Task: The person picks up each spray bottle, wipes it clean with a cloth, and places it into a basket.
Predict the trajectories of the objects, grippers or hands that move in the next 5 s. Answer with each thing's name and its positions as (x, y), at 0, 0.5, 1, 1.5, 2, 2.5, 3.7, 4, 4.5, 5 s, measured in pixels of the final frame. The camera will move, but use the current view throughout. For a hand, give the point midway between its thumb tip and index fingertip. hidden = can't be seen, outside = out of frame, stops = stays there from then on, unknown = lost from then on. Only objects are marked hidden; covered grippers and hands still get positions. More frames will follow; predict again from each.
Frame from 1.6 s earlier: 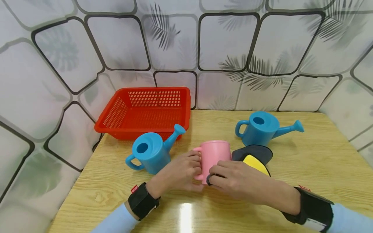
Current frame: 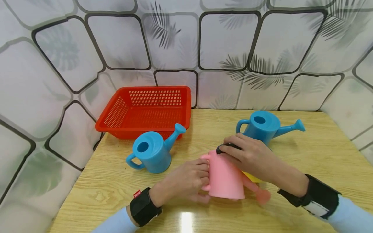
pink watering can: (226, 176) (225, 175) (223, 172) (219, 168) (216, 164) (214, 163) (222, 176) (223, 176) (222, 176) (217, 168)
yellow and dark gray cloth: (249, 172) (252, 173) (251, 175) (254, 160) (253, 161) (252, 160) (252, 174) (252, 173) (251, 176) (250, 161)
left hand: (209, 188) (209, 189) (208, 187) (205, 185) (202, 181) (201, 180) (207, 189) (207, 190) (207, 190) (202, 183)
right hand: (220, 154) (225, 151) (224, 158) (222, 171) (221, 188) (221, 188) (231, 156) (234, 153) (231, 159) (223, 177)

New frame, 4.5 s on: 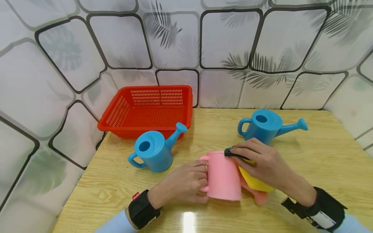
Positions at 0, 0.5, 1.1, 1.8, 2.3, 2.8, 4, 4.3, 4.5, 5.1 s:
pink watering can: (224, 175) (218, 167) (215, 161) (217, 163) (221, 168) (223, 172) (220, 170) (218, 169) (218, 167) (214, 160)
yellow and dark gray cloth: (252, 175) (251, 160) (251, 157) (251, 159) (252, 175) (253, 173) (252, 175) (251, 174) (251, 164) (251, 159)
left hand: (208, 189) (203, 182) (202, 176) (202, 179) (203, 184) (206, 187) (204, 186) (202, 185) (202, 183) (201, 175)
right hand: (232, 158) (225, 176) (226, 187) (227, 178) (232, 162) (236, 152) (233, 161) (232, 166) (230, 172) (230, 188)

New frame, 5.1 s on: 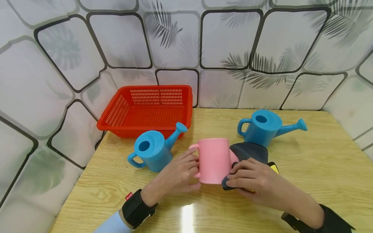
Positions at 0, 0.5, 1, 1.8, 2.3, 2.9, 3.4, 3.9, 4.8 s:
pink watering can: (214, 161) (214, 161) (218, 166) (223, 173) (223, 172) (218, 166) (214, 159) (218, 165) (212, 158)
yellow and dark gray cloth: (251, 159) (250, 158) (251, 164) (255, 170) (254, 168) (249, 153) (248, 157) (249, 161) (250, 160)
left hand: (201, 175) (200, 175) (201, 180) (206, 187) (206, 185) (201, 180) (199, 176) (201, 180) (197, 175)
right hand: (230, 188) (232, 187) (234, 171) (244, 155) (244, 155) (238, 170) (236, 187) (240, 163) (248, 177)

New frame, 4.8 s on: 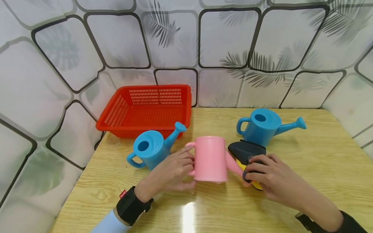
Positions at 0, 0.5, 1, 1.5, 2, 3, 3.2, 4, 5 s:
pink watering can: (210, 159) (211, 160) (215, 168) (222, 178) (215, 158) (120, 101) (122, 105) (126, 111) (126, 111)
blue watering can: (153, 150) (153, 150) (153, 150) (153, 150) (153, 150) (153, 150) (153, 150) (153, 150) (204, 162)
yellow and dark gray cloth: (248, 161) (248, 161) (248, 159) (248, 161) (254, 168) (252, 167) (252, 166) (252, 167) (248, 170)
left hand: (196, 175) (195, 177) (198, 184) (204, 193) (197, 174) (119, 109) (123, 111) (129, 129) (183, 148)
right hand: (247, 177) (251, 180) (248, 182) (246, 174) (257, 171) (253, 172) (254, 172) (254, 173) (232, 149)

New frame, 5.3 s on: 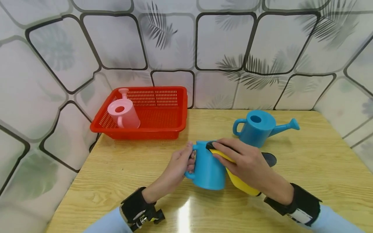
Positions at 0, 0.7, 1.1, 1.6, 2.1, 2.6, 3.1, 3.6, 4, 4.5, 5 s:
blue watering can: (209, 166) (197, 146) (181, 134) (160, 116) (139, 106) (146, 110) (148, 113) stops
blue watering can: (258, 128) (258, 128) (258, 128) (258, 128) (258, 128) (258, 128) (258, 128) (258, 128) (258, 128) (252, 131) (216, 149)
yellow and dark gray cloth: (241, 172) (247, 170) (249, 174) (251, 176) (251, 176) (252, 176) (252, 176) (252, 178) (251, 183) (251, 181) (252, 164)
left hand: (191, 151) (173, 138) (155, 131) (138, 122) (134, 112) (141, 116) (143, 123) (144, 125) (202, 123) (235, 131) (196, 140)
right hand: (214, 154) (210, 187) (219, 180) (226, 182) (226, 182) (227, 182) (228, 182) (228, 184) (241, 189) (247, 182) (238, 147)

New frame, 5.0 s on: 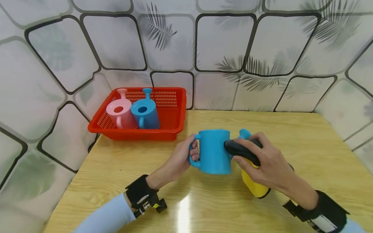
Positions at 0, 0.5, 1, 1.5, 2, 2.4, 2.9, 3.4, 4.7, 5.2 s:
blue watering can: (214, 151) (215, 161) (213, 161) (213, 151) (209, 150) (209, 153) (211, 164) (210, 163) (205, 152) (204, 152)
yellow and dark gray cloth: (251, 167) (242, 167) (243, 173) (249, 175) (247, 175) (246, 174) (240, 174) (240, 175) (235, 187) (235, 187)
left hand: (194, 141) (199, 148) (198, 149) (192, 145) (187, 143) (187, 145) (190, 151) (189, 150) (181, 145) (181, 146)
right hand: (236, 150) (214, 143) (214, 154) (209, 180) (206, 180) (208, 175) (217, 157) (218, 158) (210, 185) (211, 184)

